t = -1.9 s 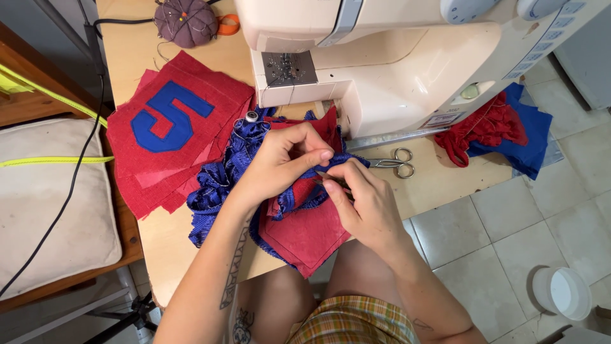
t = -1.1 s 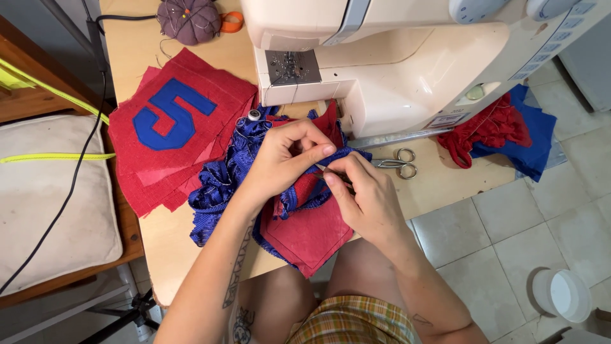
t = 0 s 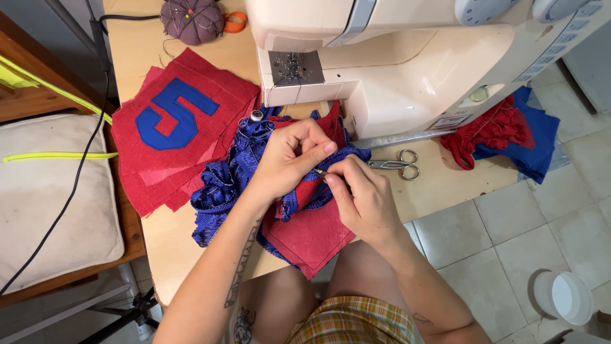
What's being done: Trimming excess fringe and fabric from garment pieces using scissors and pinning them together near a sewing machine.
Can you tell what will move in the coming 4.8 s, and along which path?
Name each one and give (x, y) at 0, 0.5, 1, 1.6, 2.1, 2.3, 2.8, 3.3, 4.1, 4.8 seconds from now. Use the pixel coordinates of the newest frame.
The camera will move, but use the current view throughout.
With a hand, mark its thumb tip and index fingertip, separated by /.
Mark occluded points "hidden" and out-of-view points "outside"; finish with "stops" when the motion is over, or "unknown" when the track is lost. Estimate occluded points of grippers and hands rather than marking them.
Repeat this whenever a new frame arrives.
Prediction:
red number 5 pennant with blue fringe: (310, 184) (319, 176) (335, 162) (335, 174) (333, 182) (339, 183) (339, 188) (335, 180) (330, 185) (327, 192)
small thread snips: (332, 177) (375, 178) (380, 193) (385, 207) (369, 199) (381, 192) (381, 187) (369, 206) (348, 241) (344, 198)
left hand: (332, 144)/(331, 147) (328, 142)/(334, 128) (325, 166)/(333, 154) (304, 176)/(313, 189) (305, 184)/(318, 197) (309, 189)/(318, 199) (336, 195)/(351, 191) (332, 186)/(356, 166) (325, 190)/(349, 172) (326, 200)/(360, 184)
right hand: (330, 174)/(328, 178) (328, 181)/(347, 140) (357, 168)/(357, 178) (346, 204)/(353, 185) (347, 178)/(344, 178) (369, 169)/(365, 173) (359, 171)/(361, 167) (361, 184)/(346, 194) (339, 204)/(320, 206) (351, 202)/(339, 210)

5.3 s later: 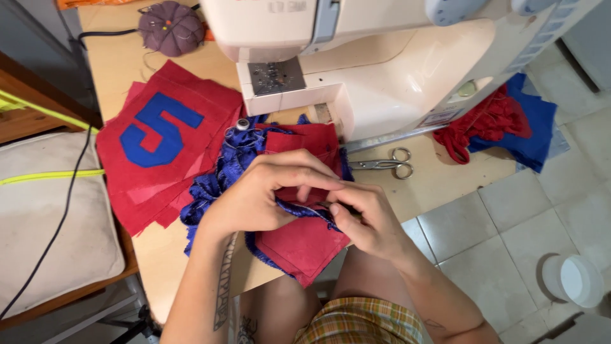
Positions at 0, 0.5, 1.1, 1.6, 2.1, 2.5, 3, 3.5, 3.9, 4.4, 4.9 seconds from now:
red number 5 pennant with blue fringe: (312, 201) (345, 200) (293, 194) (147, 272) (130, 81) outside outside (223, 64) stops
red number 5 pennant with blue fringe: (301, 239) (301, 239) (301, 239) (301, 239) (301, 239) (301, 239) (301, 239) (301, 239) (323, 234) (308, 212) (345, 197)
small thread snips: (332, 204) (360, 201) (380, 186) (333, 207) (347, 198) (346, 190) (351, 181) (369, 177) (360, 205) (365, 189) (405, 181)
tangled blue fringe trim: (220, 179) (220, 179) (220, 179) (220, 179) (220, 179) (220, 179) (220, 179) (220, 179) (241, 180) (229, 192) (232, 193)
left hand: (315, 208)/(343, 190) (319, 214)/(345, 166) (235, 158)/(216, 155) (63, 216)/(109, 199) (82, 35)/(95, 2) outside (189, 46)/(185, 65) (329, 259)/(320, 213) (308, 201)/(314, 193) (160, 208)/(163, 194) (157, 212)/(161, 203)
right hand: (341, 207)/(331, 213) (353, 204)/(357, 217) (362, 186)/(366, 173) (333, 207)/(319, 193) (347, 203)/(347, 205) (343, 193)/(348, 197) (348, 182)/(347, 179) (346, 171)/(346, 165) (331, 217)/(329, 185) (350, 190)/(353, 189) (385, 167)/(385, 173)

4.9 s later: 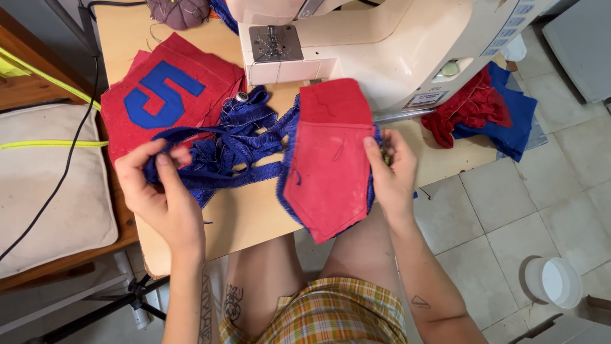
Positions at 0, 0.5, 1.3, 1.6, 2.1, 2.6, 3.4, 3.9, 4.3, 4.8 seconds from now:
red number 5 pennant with blue fringe: (329, 161) (338, 138) (289, 176) (309, 165) (328, 181) (328, 183) (327, 182) (323, 183) stops
small thread snips: (386, 153) (383, 146) (340, 180) (381, 167) (382, 163) (368, 168) (368, 166) (380, 156) stops
tangled blue fringe trim: (224, 148) (229, 151) (229, 151) (229, 151) (237, 154) (235, 146) (243, 138) (232, 135) stops
left hand: (154, 155)/(159, 147) (343, 235)/(318, 162) (235, 162)/(255, 155) (242, 184)/(256, 171) (263, 189)/(264, 181) (287, 168)/(284, 152) (255, 154)/(252, 154) (287, 165)/(275, 150) (282, 166)/(276, 148) (278, 154)/(274, 156)
right hand: (368, 139)/(368, 145) (353, 142)/(364, 151) (323, 180)/(334, 169) (353, 163)/(369, 148) (364, 167)/(361, 150) (356, 174)/(349, 160) (356, 171)/(349, 157) (358, 156)/(364, 148) (359, 159)/(365, 151) (349, 159)/(362, 149)

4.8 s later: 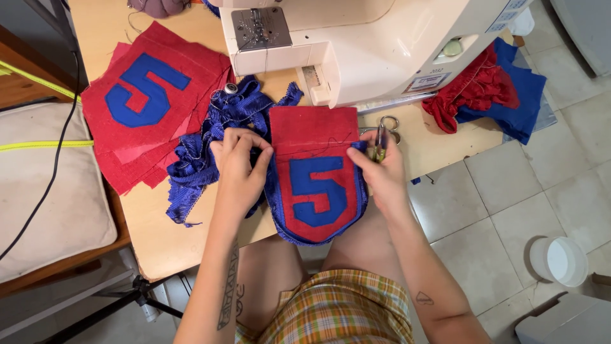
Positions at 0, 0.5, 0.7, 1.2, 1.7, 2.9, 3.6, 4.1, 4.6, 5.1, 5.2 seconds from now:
red number 5 pennant with blue fringe: (316, 176) (312, 178) (313, 178) (313, 181) (314, 189) (315, 194) (308, 192) (309, 183) (308, 176) (307, 183) (307, 183)
small thread snips: (380, 144) (370, 146) (372, 146) (373, 146) (381, 152) (391, 172) (377, 145) (381, 144) (373, 132) (379, 133) (379, 134)
left hand: (271, 148)/(267, 150) (266, 147)/(265, 150) (264, 148)/(264, 149) (259, 149)/(265, 140) (275, 169)/(267, 136) (263, 174)/(280, 196) (263, 151)/(270, 166) (269, 160)/(258, 124) (263, 149)/(274, 130) (257, 158)/(271, 127) (260, 165)/(268, 130)
right hand: (346, 150)/(360, 138) (344, 155)/(352, 145) (345, 158)/(354, 146) (342, 156)/(355, 142) (353, 160)/(356, 160) (357, 163)/(363, 179) (350, 140)/(359, 137) (352, 142)/(349, 133) (346, 127)/(342, 112) (354, 129)/(347, 113) (354, 131)/(347, 114)

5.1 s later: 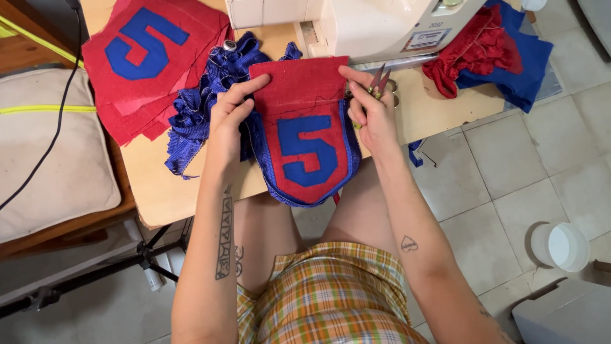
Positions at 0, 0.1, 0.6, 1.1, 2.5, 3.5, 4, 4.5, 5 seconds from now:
left hand: (254, 102)/(267, 70) (257, 110)/(265, 74) (270, 117)/(267, 76) (261, 112)/(265, 83) (263, 124)/(264, 93) (265, 117)/(260, 91) (265, 117)/(259, 92) (278, 135)/(272, 88) (266, 117)/(248, 85)
right hand: (351, 82)/(345, 66) (352, 83)/(345, 67) (349, 86)/(346, 67) (346, 85)/(342, 64) (346, 84)/(344, 64) (348, 87)/(348, 64) (349, 87)/(349, 63) (352, 87)/(354, 62) (334, 109)/(342, 81)

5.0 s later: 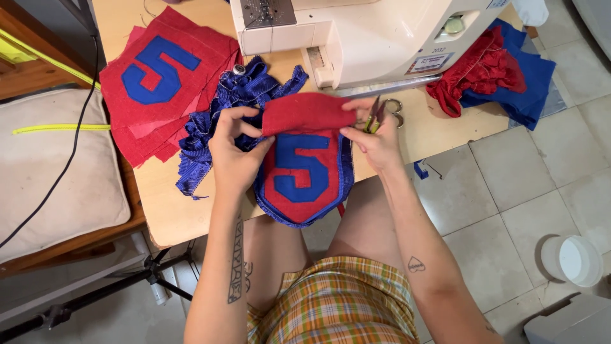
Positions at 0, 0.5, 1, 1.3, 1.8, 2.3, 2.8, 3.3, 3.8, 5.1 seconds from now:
red number 5 pennant with blue fringe: (304, 158) (317, 166) (346, 138) (314, 139) (324, 145) (313, 146) (312, 149) (308, 150) (306, 148) (443, 113)
small thread snips: (373, 118) (379, 118) hidden hidden hidden (386, 102) (382, 104) (383, 108) (380, 111) hidden
tangled blue fringe trim: (220, 115) (220, 115) (220, 115) (220, 115) (220, 115) (220, 115) (220, 115) (229, 108) (230, 105) (237, 109)
left hand: (271, 139)/(255, 110) (280, 148)/(279, 138) (261, 165)/(271, 102) (271, 140)/(232, 81) (252, 134)/(260, 147) (240, 132)/(252, 144) (240, 132)/(251, 144) (234, 128)/(243, 140) (236, 125)/(243, 136) (221, 131)/(214, 127)
right hand: (338, 130)/(345, 102) (348, 120)/(342, 111) (343, 109)/(331, 105) (344, 103)/(333, 100) (372, 93)/(356, 90) (394, 82)/(372, 79) (359, 111)/(360, 105) (350, 111)/(356, 104) (345, 111)/(357, 108) (431, 82)/(441, 92)

